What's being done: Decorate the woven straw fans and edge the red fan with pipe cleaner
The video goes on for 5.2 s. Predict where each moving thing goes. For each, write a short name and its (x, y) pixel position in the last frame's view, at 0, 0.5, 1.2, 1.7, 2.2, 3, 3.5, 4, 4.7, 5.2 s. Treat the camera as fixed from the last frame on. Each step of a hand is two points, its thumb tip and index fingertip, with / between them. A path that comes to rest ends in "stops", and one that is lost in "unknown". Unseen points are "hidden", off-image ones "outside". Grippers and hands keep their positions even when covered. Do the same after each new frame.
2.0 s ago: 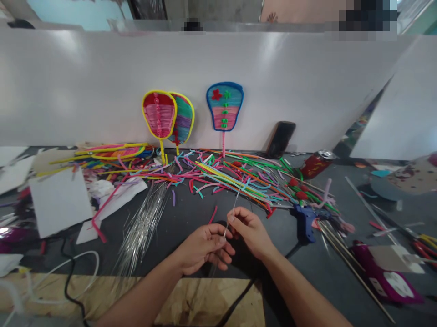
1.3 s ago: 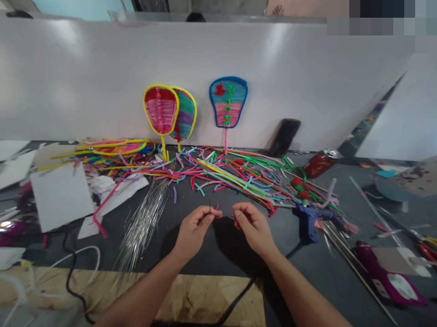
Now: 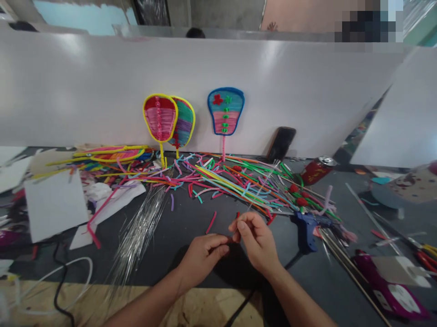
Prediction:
thin silver wire strands: (238, 227) (228, 238) (226, 238) (227, 238) (228, 238) (231, 227) (206, 255) (223, 260) (222, 257) (222, 254)
left hand: (230, 247)/(234, 250) (226, 245)/(233, 246) (220, 240)/(227, 227) (221, 237)/(225, 226) (221, 237)/(225, 226) (216, 226)/(221, 221) (208, 219)/(211, 220) (233, 243)/(231, 247) stops
right hand: (239, 222)/(237, 226) (235, 236)/(230, 239) (237, 231)/(232, 232) (237, 229)/(232, 230) (237, 227)/(234, 228) (227, 230)/(228, 233) (205, 259)/(209, 265) (243, 212)/(237, 202) (241, 215)/(235, 206) (238, 215)/(233, 206)

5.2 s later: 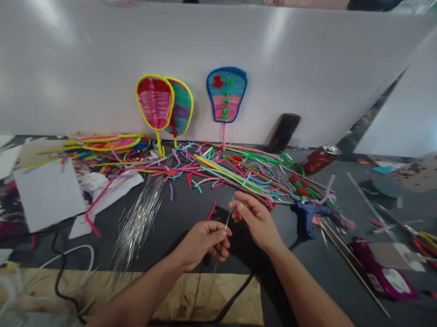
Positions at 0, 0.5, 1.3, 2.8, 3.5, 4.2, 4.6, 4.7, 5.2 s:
thin silver wire strands: (221, 243) (232, 231) (233, 209) (231, 219) (226, 221) (218, 213) (208, 211) (208, 212) (228, 224)
left hand: (231, 231)/(230, 236) (234, 237)/(233, 242) (230, 231)/(228, 236) (229, 230)/(230, 231) (231, 233)/(226, 236) (223, 221)/(219, 225) (212, 211)/(211, 216) (213, 212)/(212, 216) (232, 235)/(228, 238)
right hand: (238, 205)/(233, 196) (247, 199)/(248, 203) (229, 214)/(227, 214) (231, 210)/(230, 213) (227, 214)/(225, 214) (237, 207)/(232, 200) (249, 221)/(251, 227) (248, 221)/(252, 227) (230, 210)/(230, 215)

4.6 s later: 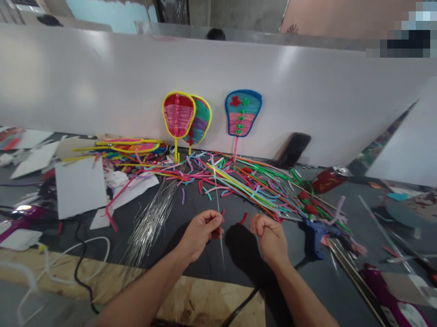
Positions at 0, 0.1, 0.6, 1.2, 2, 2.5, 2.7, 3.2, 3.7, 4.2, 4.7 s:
thin silver wire strands: (219, 216) (219, 217) (238, 231) (237, 230) (238, 235) (238, 235) (238, 235) (241, 236) (243, 235) (253, 230) (257, 228)
left hand: (224, 217)/(221, 221) (225, 218)/(222, 222) (241, 242)/(236, 245) (239, 238)/(232, 241) (241, 243)/(234, 247) (243, 245)/(235, 248) (243, 248)/(235, 251) (245, 251)/(238, 253) (245, 255)/(239, 258) (244, 257)/(237, 259) (244, 269)/(238, 267)
right hand: (257, 231)/(259, 237) (257, 231)/(261, 237) (240, 218)/(239, 223) (242, 217)/(238, 221) (240, 220)/(239, 225) (241, 218)/(240, 224) (241, 218)/(240, 222) (244, 218)/(245, 217) (247, 216)/(249, 218) (266, 207)/(269, 209) (268, 206)/(270, 208)

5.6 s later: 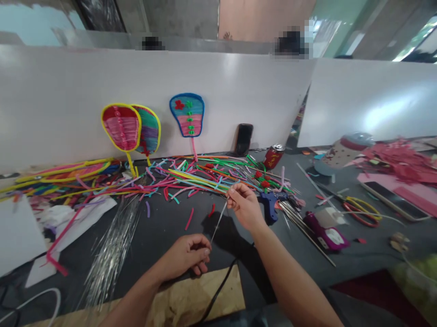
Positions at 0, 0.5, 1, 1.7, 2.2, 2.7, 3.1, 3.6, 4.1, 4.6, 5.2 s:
thin silver wire strands: (223, 211) (221, 207) (213, 199) (200, 215) (204, 208) (192, 239) (185, 254) stops
left hand: (213, 250)/(209, 253) (217, 249)/(209, 251) (215, 239)/(209, 242) (184, 215)/(180, 196) (184, 218)/(175, 200) (173, 212)/(178, 201) (163, 207)/(156, 194) (163, 206)/(157, 194) (162, 206)/(158, 195) (165, 207)/(159, 196) (167, 208)/(161, 195)
right hand: (230, 189)/(233, 191) (224, 197)/(225, 197) (209, 214)/(211, 212) (196, 230)/(201, 228) (200, 221)/(205, 221) (187, 248)/(195, 245) (186, 270)/(192, 265) (185, 273)/(193, 266) (183, 272)/(192, 267) (182, 270)/(192, 265) (178, 266)/(188, 264)

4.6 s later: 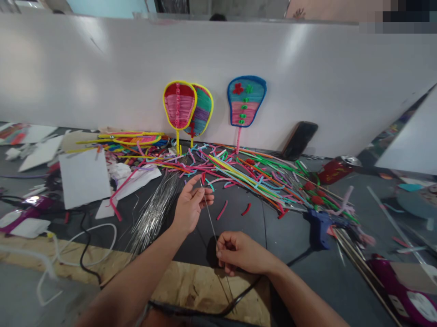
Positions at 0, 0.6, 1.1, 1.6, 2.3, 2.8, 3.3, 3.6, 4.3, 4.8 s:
thin silver wire strands: (216, 240) (215, 240) (215, 241) (215, 235) (228, 243) stops
left hand: (206, 189)/(201, 175) (209, 190)/(202, 175) (210, 191)/(203, 176) (224, 204)/(225, 202) (243, 233)/(241, 232) (243, 228)/(236, 231) (240, 224)/(234, 227) (239, 223)/(233, 226) (241, 224)/(233, 226) (242, 229)/(236, 231)
right hand: (213, 255)/(221, 254) (212, 250)/(217, 251) (212, 249)/(218, 251) (228, 226)/(229, 233) (248, 205)/(246, 209) (244, 208)/(242, 210) (245, 207)/(242, 207) (246, 206)/(243, 207) (242, 208)/(241, 213) (242, 211)/(240, 212)

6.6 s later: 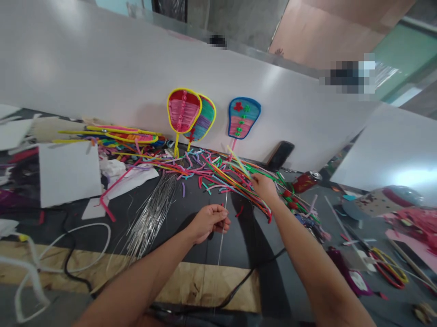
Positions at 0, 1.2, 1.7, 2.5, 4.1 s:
thin silver wire strands: (223, 229) (222, 225) (222, 221) (210, 212) (203, 234)
light blue pipe cleaner: (250, 176) (260, 186) (257, 183) (265, 193) (280, 128)
blue-edged fan with pink handle: (243, 118) (243, 118) (243, 118) (243, 118) (262, 111)
left hand: (231, 212)/(227, 215) (230, 211)/(225, 215) (230, 209)/(224, 213) (212, 184)/(212, 186) (218, 202)/(225, 195)
right hand: (252, 179)/(249, 179) (259, 183)/(257, 185) (259, 188)/(255, 187) (270, 189)/(265, 185) (260, 128)/(259, 135)

